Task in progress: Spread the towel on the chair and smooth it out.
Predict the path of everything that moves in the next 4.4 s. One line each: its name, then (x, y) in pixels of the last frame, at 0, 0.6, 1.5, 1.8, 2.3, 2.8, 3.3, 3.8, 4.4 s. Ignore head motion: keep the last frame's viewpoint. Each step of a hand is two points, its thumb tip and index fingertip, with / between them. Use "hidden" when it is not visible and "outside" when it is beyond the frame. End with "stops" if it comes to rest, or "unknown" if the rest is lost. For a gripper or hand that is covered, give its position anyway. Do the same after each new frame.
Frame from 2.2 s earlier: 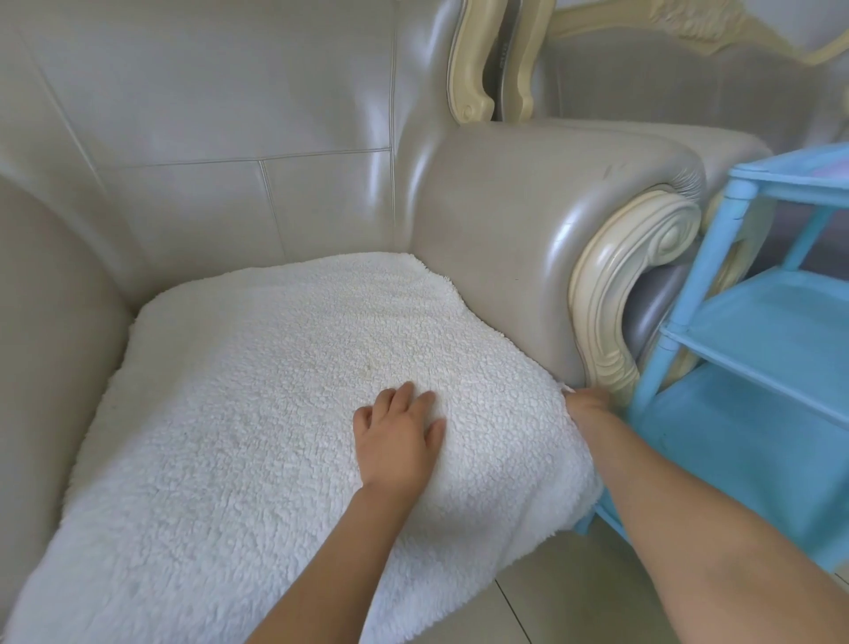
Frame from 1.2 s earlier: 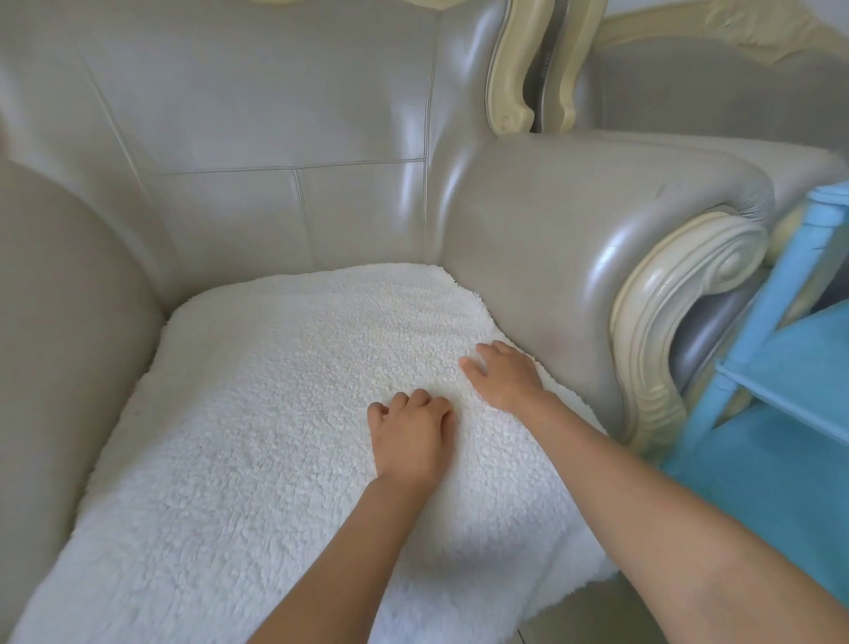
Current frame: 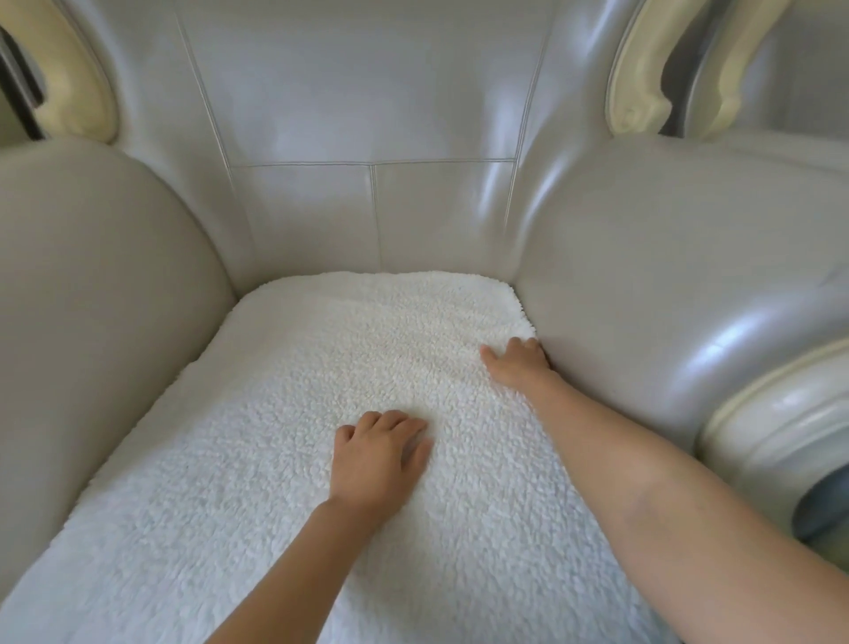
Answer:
white fluffy towel: (365, 428) (371, 393) (365, 391) stops
left hand: (433, 438)/(429, 422) (441, 380)/(440, 382) (440, 382)/(440, 378) (441, 381)/(441, 376) (341, 369)/(347, 367) (202, 380)/(211, 378) (168, 403)/(172, 381) (159, 401)/(174, 394) (225, 384)/(201, 375)
right hand: (481, 347)/(516, 344) (498, 329)/(527, 339) (508, 335)/(513, 333) (493, 331)/(513, 324) (425, 328)/(439, 325) (245, 356)/(263, 349) (175, 372)/(202, 362) (180, 363)/(190, 365) (298, 326)/(326, 314)

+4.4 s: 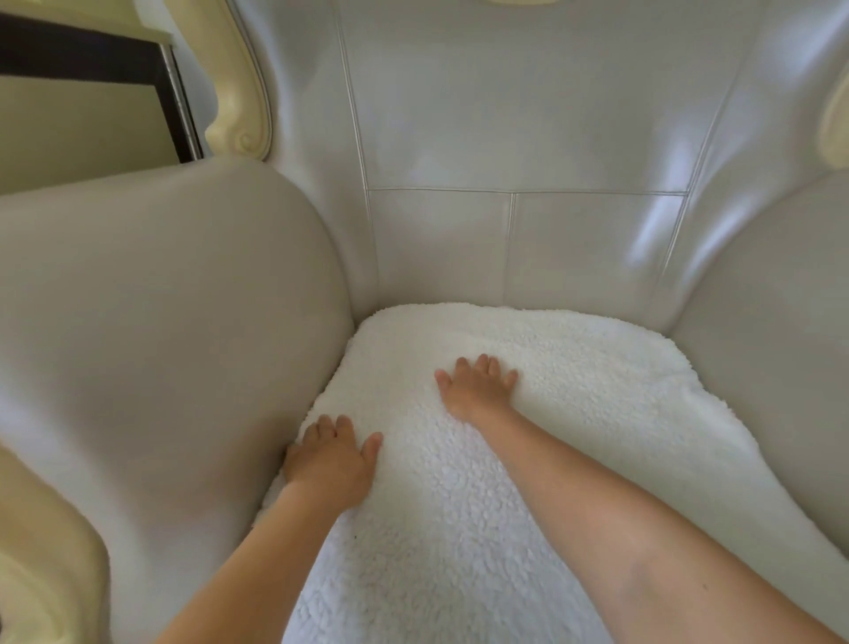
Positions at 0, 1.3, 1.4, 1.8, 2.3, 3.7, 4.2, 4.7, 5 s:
white fluffy towel: (520, 454) (506, 441) (506, 441) (506, 446) (514, 467) (519, 521) (517, 530) (510, 553) (510, 563)
left hand: (374, 431)/(341, 414) (536, 390)/(519, 367) (535, 392)/(518, 367) (543, 399)/(522, 372) (607, 471)/(574, 425) outside/(805, 620) outside outside outside
right hand: (441, 367)/(463, 354) (621, 351)/(645, 351) (625, 353)/(649, 354) (643, 375)/(669, 372) (672, 418)/(690, 405) (811, 568)/(817, 540) outside outside outside

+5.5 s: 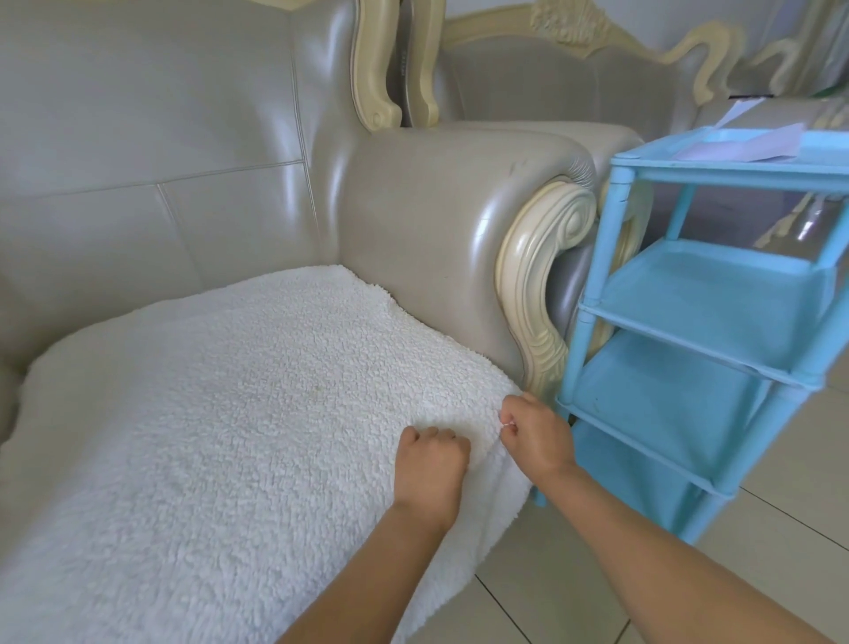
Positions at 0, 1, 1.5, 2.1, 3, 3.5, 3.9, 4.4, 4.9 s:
white fluffy towel: (259, 428) (242, 466) (214, 505) (216, 503) (188, 517) (213, 495) (225, 485) (237, 473) (240, 462)
left hand: (451, 522)/(460, 499) (278, 559)/(276, 542) outside outside outside outside (157, 569)/(141, 538) (190, 519)/(169, 476) (286, 480)/(271, 436)
right hand: (512, 425)/(507, 426) (280, 527)/(270, 525) outside outside outside (108, 604)/(148, 544) (224, 507)/(253, 460) (298, 456)/(320, 406) (390, 414)/(401, 386)

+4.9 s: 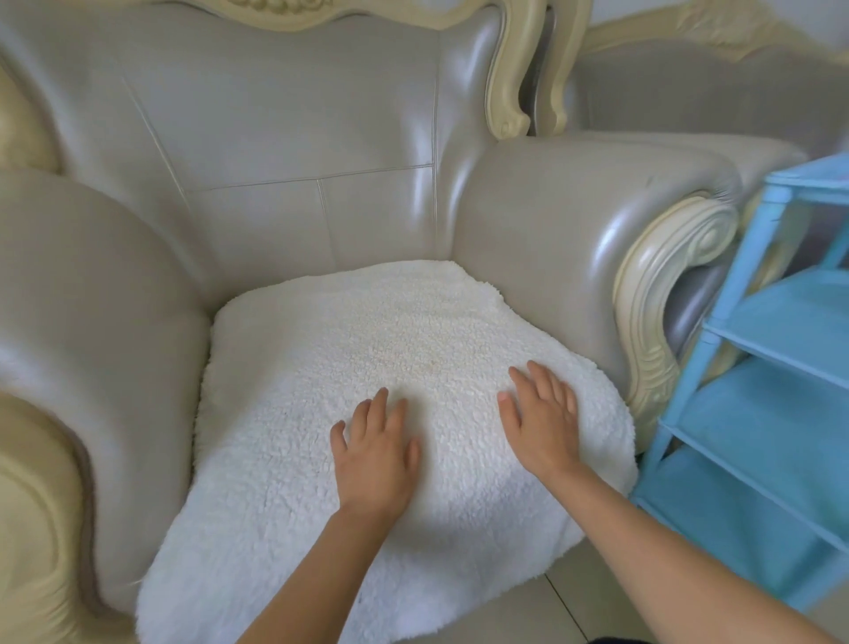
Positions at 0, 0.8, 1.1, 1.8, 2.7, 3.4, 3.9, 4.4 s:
white fluffy towel: (378, 409) (383, 407) (391, 399) (391, 383) (382, 377) stops
left hand: (414, 429)/(403, 393) (437, 431)/(424, 415) (432, 398)/(412, 375) (437, 371)/(422, 385) (426, 345)/(409, 345) (426, 346)/(409, 344) (417, 334)/(407, 350) (417, 339)/(407, 352)
right hand: (504, 393)/(511, 373) (535, 392)/(535, 366) (449, 391)/(446, 358) (474, 316)/(473, 306) (460, 297)/(479, 293) (460, 296)/(469, 284) (446, 291)/(473, 296) (452, 292)/(476, 284)

